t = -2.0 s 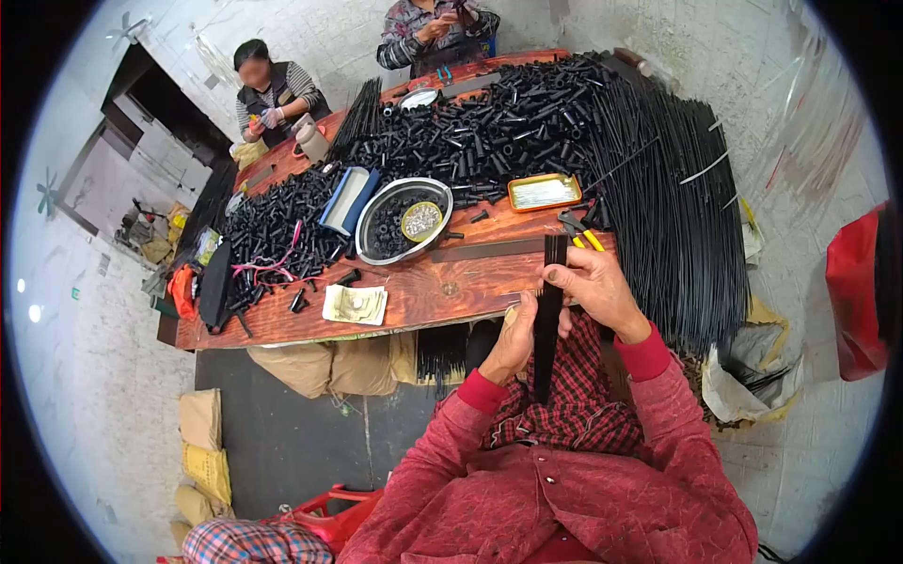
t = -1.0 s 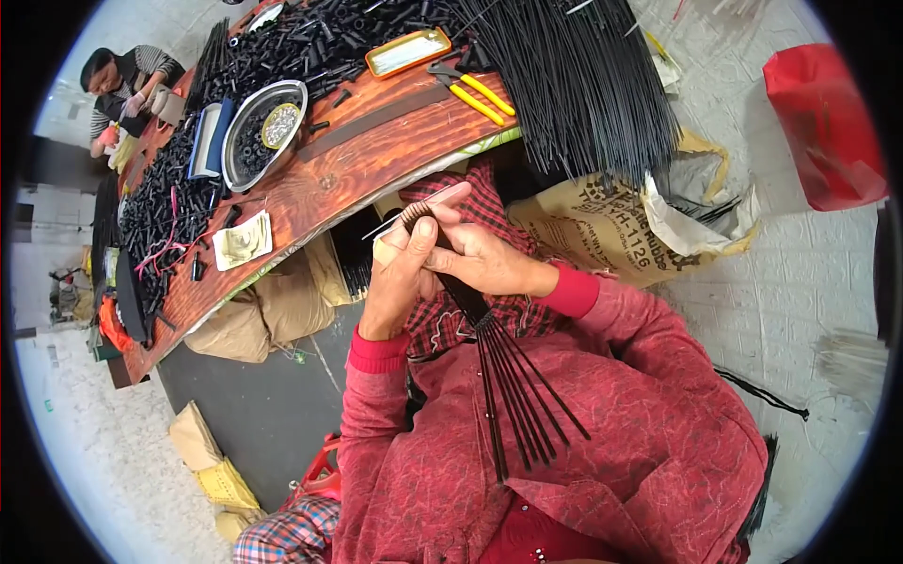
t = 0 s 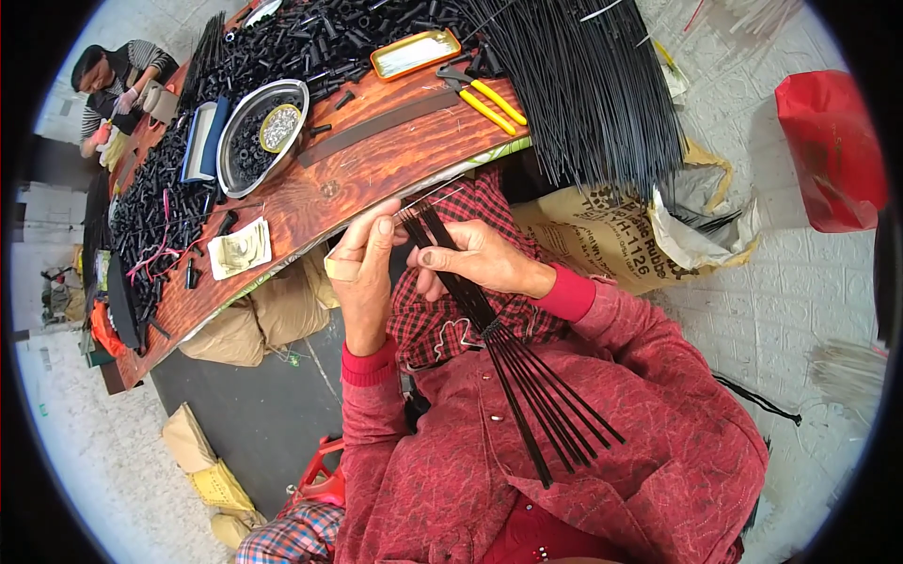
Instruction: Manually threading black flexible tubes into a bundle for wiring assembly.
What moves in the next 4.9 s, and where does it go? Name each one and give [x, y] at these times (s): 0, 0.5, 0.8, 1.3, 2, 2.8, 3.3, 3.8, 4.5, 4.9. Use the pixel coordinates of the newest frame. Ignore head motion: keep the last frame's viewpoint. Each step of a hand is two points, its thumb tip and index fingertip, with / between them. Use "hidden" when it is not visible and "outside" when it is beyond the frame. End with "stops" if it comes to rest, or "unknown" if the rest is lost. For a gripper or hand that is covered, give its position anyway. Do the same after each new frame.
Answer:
bundle of black ribs with tie wires: [490, 329] [486, 326] [485, 328] [493, 340] [494, 336] [502, 312] [501, 316] [497, 315] [520, 292] [514, 298]
short black plastic cap: [344, 99] [344, 99] [344, 99] [344, 99] [344, 99] [364, 80] [365, 75] [372, 153] hidden hidden
left hand: [385, 221]/[393, 204] [388, 226]/[387, 207] [395, 226]/[391, 204] [401, 240]/[399, 222] [387, 240]/[387, 226] [362, 85]/[355, 78] [363, 78]/[359, 78] [356, 164]/[364, 155] [365, 44]/[341, 67] [355, 58]/[352, 77]
right hand: [424, 254]/[409, 256] [420, 242]/[409, 241] [422, 241]/[413, 239] [426, 249]/[412, 243] [412, 251]/[407, 254] [435, 222]/[432, 232] [438, 224]/[436, 233] [433, 221]/[431, 234] [461, 209]/[456, 220] [459, 216]/[455, 225]

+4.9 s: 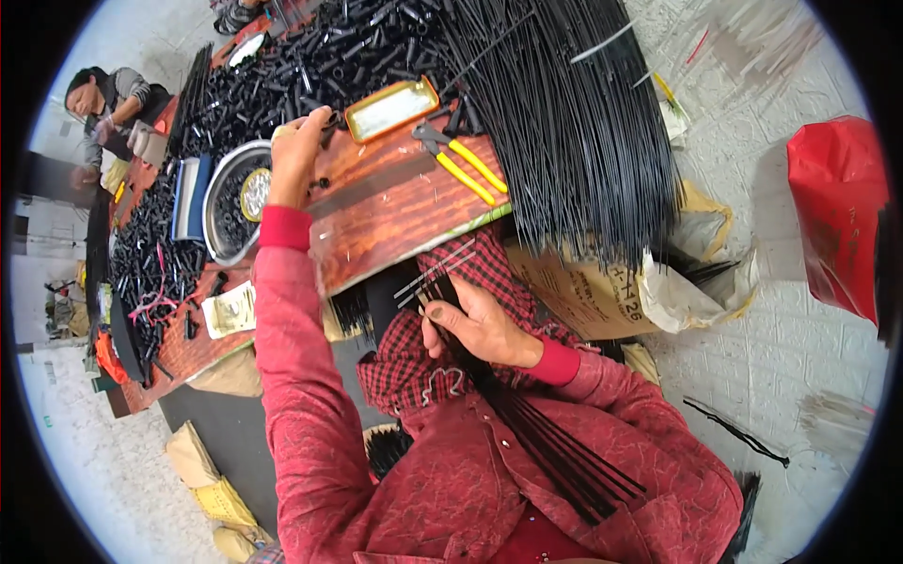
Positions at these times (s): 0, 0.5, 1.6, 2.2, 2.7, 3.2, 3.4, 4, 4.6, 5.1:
bundle of black ribs with tie wires: [487, 385] [481, 402] [485, 404] [482, 396] stops
short black plastic cap: hidden hidden hidden [334, 247] [377, 283] [379, 289] [380, 290] [383, 291] [382, 284] [390, 287]
long black plastic sleeve: [330, 127] [376, 205] [367, 213] stops
left hand: [330, 117]/[330, 134] [367, 222]/[353, 225] [371, 217]/[350, 209] [349, 245]/[351, 234] [363, 274]/[386, 251] [369, 282]/[387, 267] [371, 281]/[388, 272] [370, 278]/[390, 273] [375, 283]/[391, 266] [383, 285]/[398, 272]
right hand: [433, 306]/[431, 309] [425, 320]/[422, 323] [433, 312]/[429, 318] [426, 304]/[422, 311] [419, 307]/[415, 311] stops

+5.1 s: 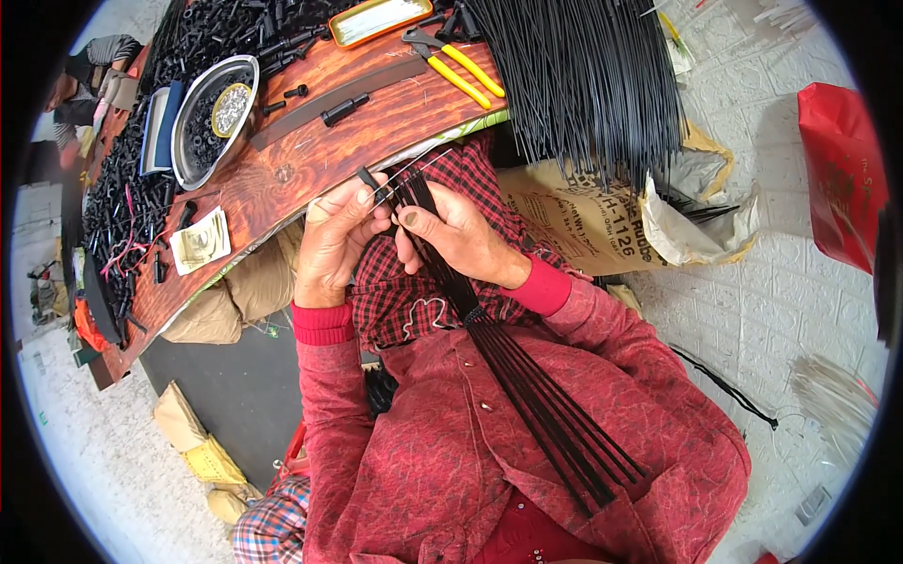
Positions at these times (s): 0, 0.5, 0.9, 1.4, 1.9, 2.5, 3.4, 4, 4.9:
short black plastic cap: [371, 180] [363, 189] [367, 181] [351, 189] [348, 191] stops
left hand: [363, 191]/[379, 178] [361, 200]/[374, 184] [374, 210]/[372, 177] [360, 211]/[354, 184] [357, 215]/[354, 188] [350, 222]/[345, 195] stops
right hand: [404, 210]/[397, 217] [395, 217]/[392, 220] [396, 212]/[391, 212] [389, 223]/[387, 223] [382, 222]/[378, 233] [380, 223]/[376, 237] [381, 220]/[380, 236] [377, 229]/[371, 243] [372, 214]/[354, 223]

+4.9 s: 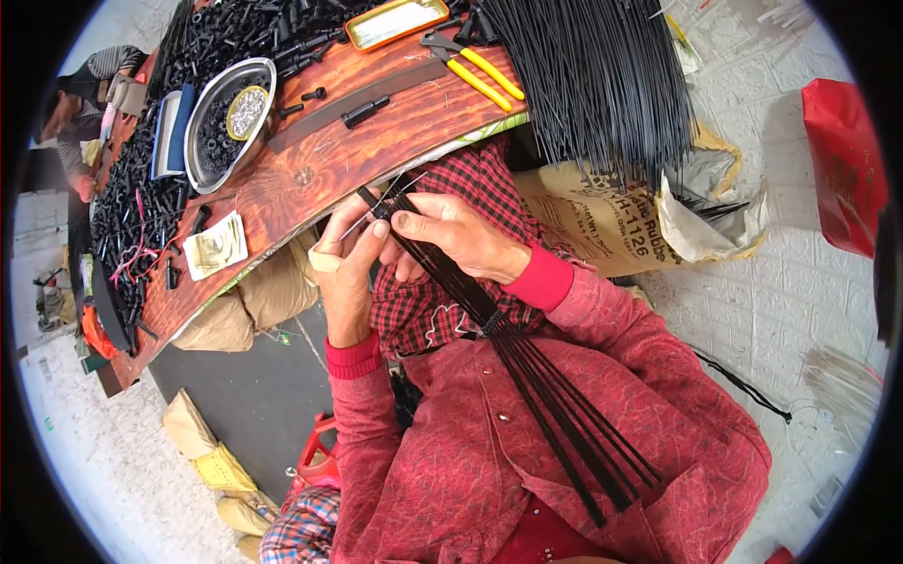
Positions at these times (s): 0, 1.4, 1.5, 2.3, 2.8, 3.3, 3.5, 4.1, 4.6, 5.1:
short black plastic cap: [370, 199] [378, 189] [380, 189] [388, 180] hidden hidden hidden hidden hidden hidden
long black plastic sleeve: [365, 111] [365, 111] [365, 111] [339, 124] [353, 165] [360, 169] [358, 170] [357, 175] [358, 181] [355, 184]
left hand: [379, 227]/[371, 201] [363, 203]/[365, 209] [346, 187]/[352, 183] [337, 139]/[349, 126] [349, 179]/[354, 149] [357, 182]/[361, 151] [357, 180]/[360, 148] [360, 188]/[363, 154] [358, 193]/[365, 162] [371, 205]/[358, 162]
right hand: [400, 216]/[380, 226] [401, 202]/[386, 218] [406, 204]/[392, 219] [419, 203]/[397, 208] [408, 212]/[392, 223] unknown

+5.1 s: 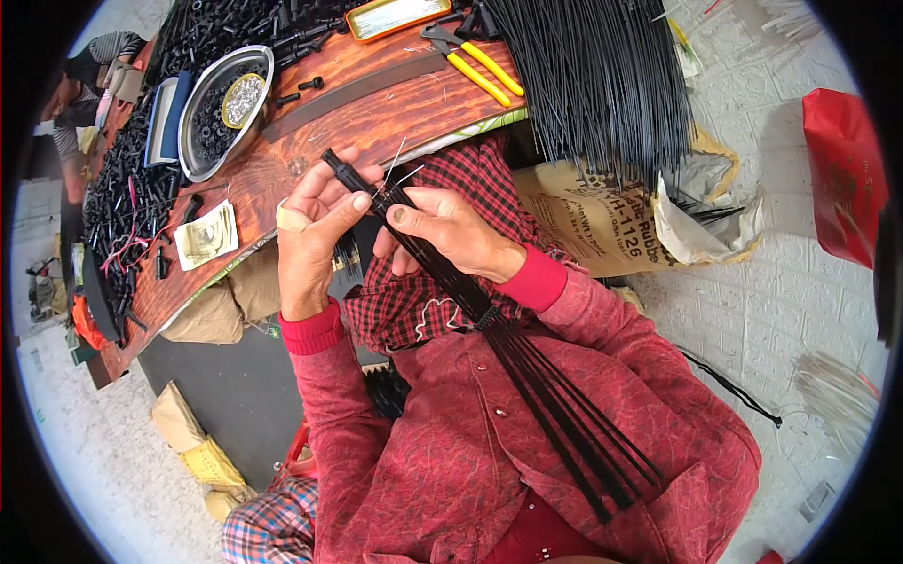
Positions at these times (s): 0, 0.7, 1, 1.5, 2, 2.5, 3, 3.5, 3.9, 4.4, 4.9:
bundle of black ribs with tie wires: [487, 319] [490, 318] [489, 316] [489, 316] [488, 315] [489, 315] [491, 317] [491, 316] [443, 254] [389, 241] [349, 235]
long black plastic sleeve: [348, 173] [352, 169] [354, 167] [352, 170] [348, 172] [358, 164] [358, 176] [357, 173] [358, 96] [306, 110] [283, 136]
right hand: [394, 207]/[384, 228] [391, 210]/[380, 219] [392, 207]/[381, 219] [389, 212]/[385, 231] [388, 213]/[382, 231] [397, 205]/[381, 214] [396, 208]/[384, 227] [392, 207]/[373, 218] [380, 140]/[363, 140] [329, 149]/[323, 123] [317, 176]/[315, 141]

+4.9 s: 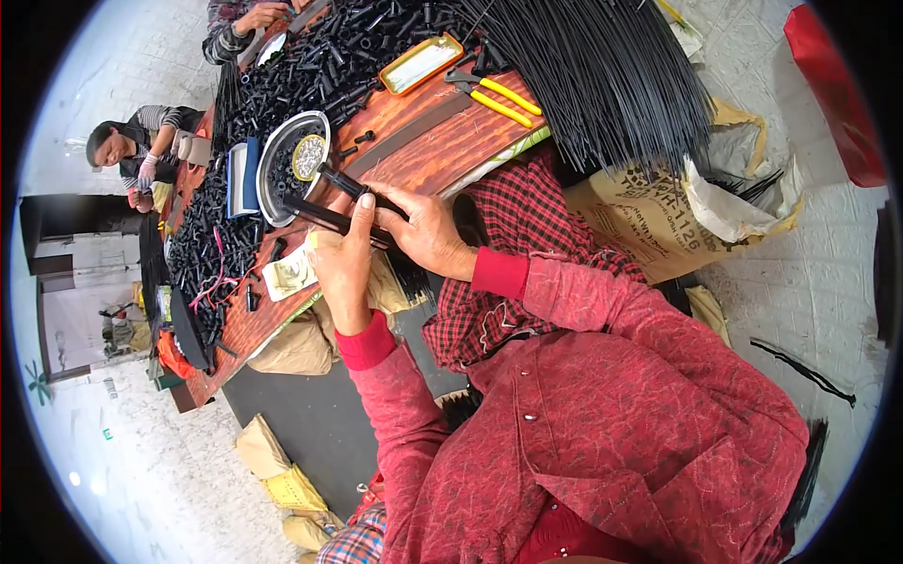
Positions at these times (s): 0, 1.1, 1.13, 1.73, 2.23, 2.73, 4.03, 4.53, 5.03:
bundle of black ribs with tie wires: [412, 257] [428, 263] stops
long black plastic sleeve: [343, 182] [350, 185] [351, 184] [346, 190] [339, 192] [340, 191] [341, 196] [343, 193] [339, 204]
left hand: [367, 198]/[357, 190] [370, 210]/[362, 198] [371, 210]/[361, 197] [367, 213]/[353, 200] [361, 212]/[353, 200] [362, 211]/[351, 198] [367, 213]/[353, 200] [365, 213]/[351, 198] [362, 221]/[345, 200]
right hand: [379, 211]/[373, 183] [392, 216]/[389, 193] [394, 216]/[391, 195] [390, 208]/[394, 214] [389, 212]/[393, 215] [390, 218]/[397, 212] [390, 227]/[398, 224] [393, 224]/[404, 226] [394, 231]/[404, 230]

